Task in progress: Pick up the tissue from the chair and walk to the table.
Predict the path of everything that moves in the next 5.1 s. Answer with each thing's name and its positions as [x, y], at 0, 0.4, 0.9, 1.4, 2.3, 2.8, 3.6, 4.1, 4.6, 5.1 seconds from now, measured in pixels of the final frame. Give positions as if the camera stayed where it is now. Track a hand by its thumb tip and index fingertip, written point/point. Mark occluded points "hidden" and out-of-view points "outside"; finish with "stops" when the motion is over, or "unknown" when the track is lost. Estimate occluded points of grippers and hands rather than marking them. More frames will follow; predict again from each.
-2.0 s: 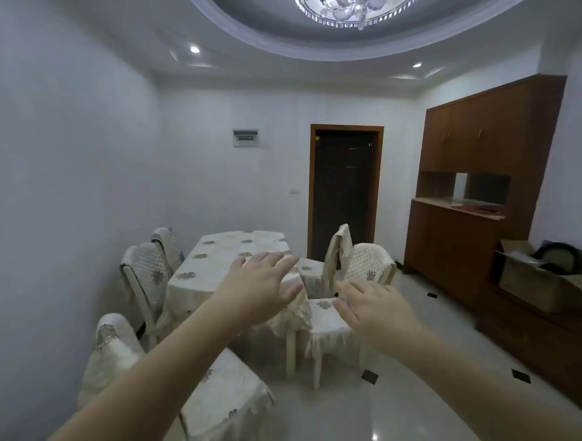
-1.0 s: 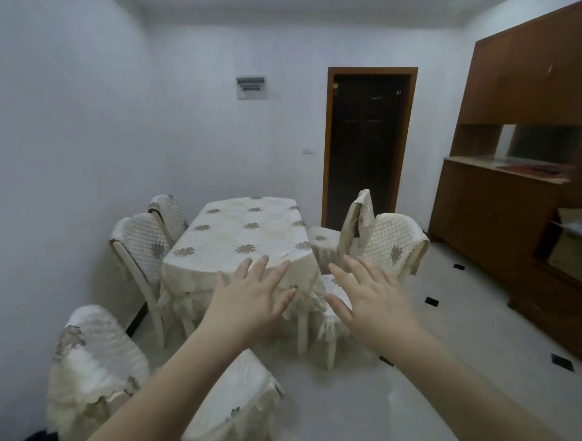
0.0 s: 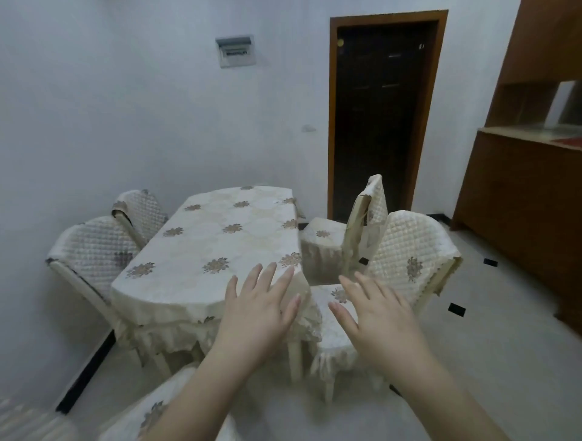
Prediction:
large crumpled white tissue: hidden hidden hidden hidden hidden hidden [410, 243] [465, 241] [500, 230] [530, 217]
left hand: [299, 296]/[293, 266] [268, 263]/[259, 247] [274, 260]/[270, 248] [274, 262]/[272, 251] [258, 287]/[266, 276] [268, 263]/[271, 264] [407, 244]/[407, 248] [462, 242]/[461, 244] [500, 230]/[499, 234] [532, 218]/[534, 220]
right hand: [336, 300]/[339, 268] [287, 257]/[292, 238] [286, 238]/[290, 228] [292, 238]/[293, 237] [278, 241]/[282, 241] [302, 228]/[308, 233] [423, 241]/[434, 240] [476, 245]/[489, 246] [520, 239]/[531, 239] [561, 224]/[566, 225]

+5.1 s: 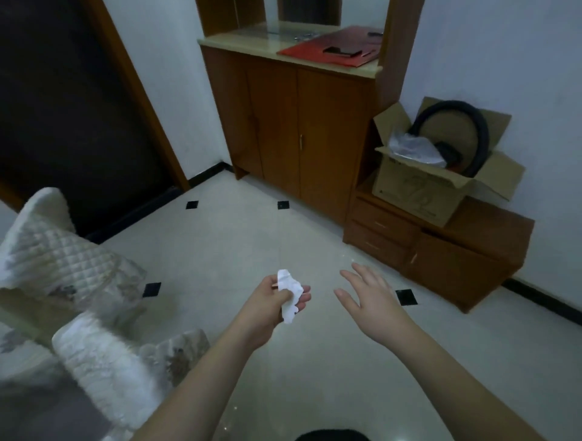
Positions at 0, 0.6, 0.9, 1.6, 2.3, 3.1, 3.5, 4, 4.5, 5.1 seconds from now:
large crumpled white tissue: [289, 293] [216, 234] [185, 207] [162, 160] [86, 153] [31, 132] outside outside outside outside
left hand: [293, 297]/[298, 292] [230, 228]/[227, 230] [194, 202]/[194, 199] [159, 152]/[168, 150] [76, 146]/[82, 143] [21, 122]/[25, 128] outside outside outside outside
right hand: [338, 287]/[341, 267] [245, 216]/[245, 207] [219, 181]/[220, 171] [184, 132]/[183, 129] [96, 128]/[92, 122] [48, 115]/[42, 115] outside outside outside outside

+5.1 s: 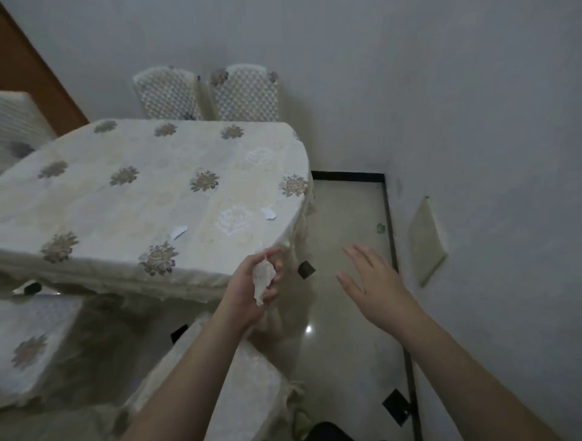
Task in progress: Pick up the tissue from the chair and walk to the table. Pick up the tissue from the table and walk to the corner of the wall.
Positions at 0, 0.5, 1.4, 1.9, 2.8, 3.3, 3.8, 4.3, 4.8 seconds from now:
large crumpled white tissue: [263, 277] [224, 228] [209, 225] [197, 233] [171, 222] [178, 232] [186, 208] [242, 189] [327, 209]
small white tissue scrap: [269, 214] [269, 214] hidden hidden [226, 188] [235, 184] [243, 180] [302, 175] [401, 218]
narrow white tissue scrap: [179, 232] [179, 232] [179, 232] [179, 232] [179, 232] [181, 232] [190, 207] [249, 186] [335, 212]
left hand: [269, 258]/[281, 256] [227, 209]/[235, 208] [204, 209]/[205, 210] [193, 218]/[197, 216] [173, 223]/[168, 222] [185, 230]/[174, 232] [200, 202]/[194, 206] [255, 186]/[247, 190] [342, 209]/[341, 201]
right hand: [340, 270]/[346, 243] [273, 205]/[274, 191] [267, 211]/[256, 207] [276, 222]/[261, 217] [222, 181]/[217, 186] [223, 172]/[227, 183] [241, 169]/[238, 177] [295, 160]/[296, 164] [402, 199]/[403, 201]

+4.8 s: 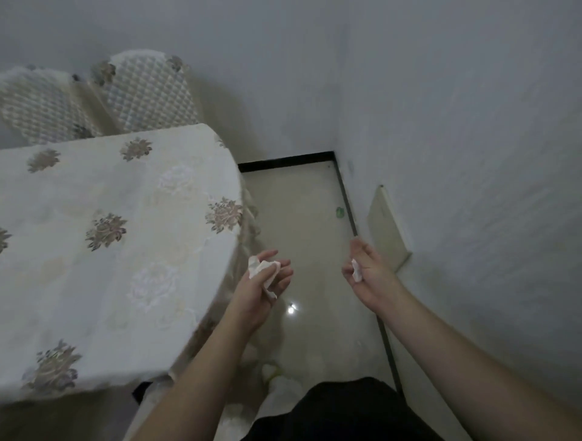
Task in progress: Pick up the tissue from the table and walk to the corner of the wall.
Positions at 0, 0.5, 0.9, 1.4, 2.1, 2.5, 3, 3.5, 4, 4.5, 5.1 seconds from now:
large crumpled white tissue: [260, 271] [296, 256] [331, 262] [358, 307] [332, 361] [339, 349] [340, 337] [337, 340] [337, 344] [333, 345] [336, 339]
small white tissue scrap: [356, 270] [404, 286] [438, 309] [472, 366] [459, 398] [439, 384] [400, 346] [373, 355] hidden hidden hidden
narrow white tissue scrap: [271, 275] [304, 262] [339, 270] [369, 318] [342, 373] [348, 357] [347, 340] [342, 342] [340, 345] [337, 346] [340, 340]
left hand: [279, 266]/[276, 255] [311, 258]/[314, 248] [347, 266]/[349, 257] [373, 308]/[379, 303] [348, 362]/[350, 356] [349, 349]/[356, 344] [348, 335]/[350, 331] [343, 339]/[345, 336] [341, 342]/[345, 340] [338, 342]/[342, 341] [343, 338]/[345, 334]
right hand: [352, 239]/[354, 245] [418, 252]/[400, 252] [432, 285]/[428, 276] [459, 342]/[454, 323] [454, 366]/[433, 364] [436, 362]/[422, 360] [394, 340]/[393, 344] [371, 352]/[372, 349] [357, 361]/[361, 353] [367, 373]/[366, 361] [368, 344]/[365, 351]

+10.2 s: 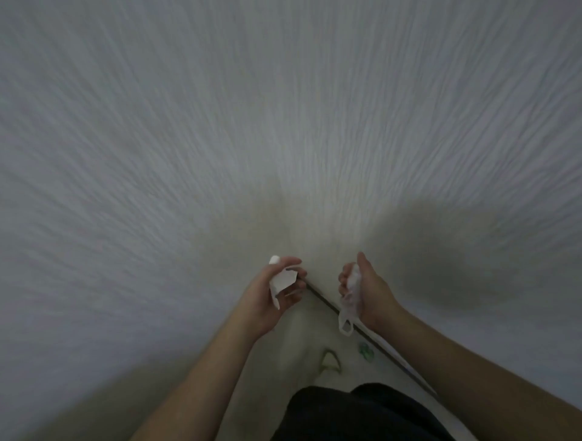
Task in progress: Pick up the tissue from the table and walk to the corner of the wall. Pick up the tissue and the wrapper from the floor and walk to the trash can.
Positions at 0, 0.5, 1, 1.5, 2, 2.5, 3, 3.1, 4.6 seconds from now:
large crumpled white tissue: [278, 281] [298, 236] [342, 277] [405, 358] [374, 369] [367, 365] [365, 364] [366, 362] [447, 387]
narrow white tissue scrap: [286, 280] [304, 237] [342, 283] hidden hidden hidden hidden hidden hidden
translucent plastic wrapper: [350, 298] [350, 280] [383, 348] outside [390, 426] [385, 404] [377, 399] [377, 398] outside
small green wrapper: [366, 351] [366, 351] [366, 351] [366, 351] [366, 351] [366, 351] [366, 351] hidden [433, 398]
left hand: [287, 266]/[301, 265] [308, 229]/[317, 230] [351, 283]/[357, 285] [403, 374]/[407, 373] [369, 365]/[379, 367] [365, 361]/[378, 363] [361, 361]/[375, 361] [360, 361]/[374, 357] [445, 403]/[452, 413]
right hand: [356, 253]/[344, 273] [367, 244]/[350, 257] [420, 338]/[393, 333] outside outside/[406, 424] [408, 413]/[395, 400] [394, 406]/[386, 397] [394, 404]/[386, 396] outside

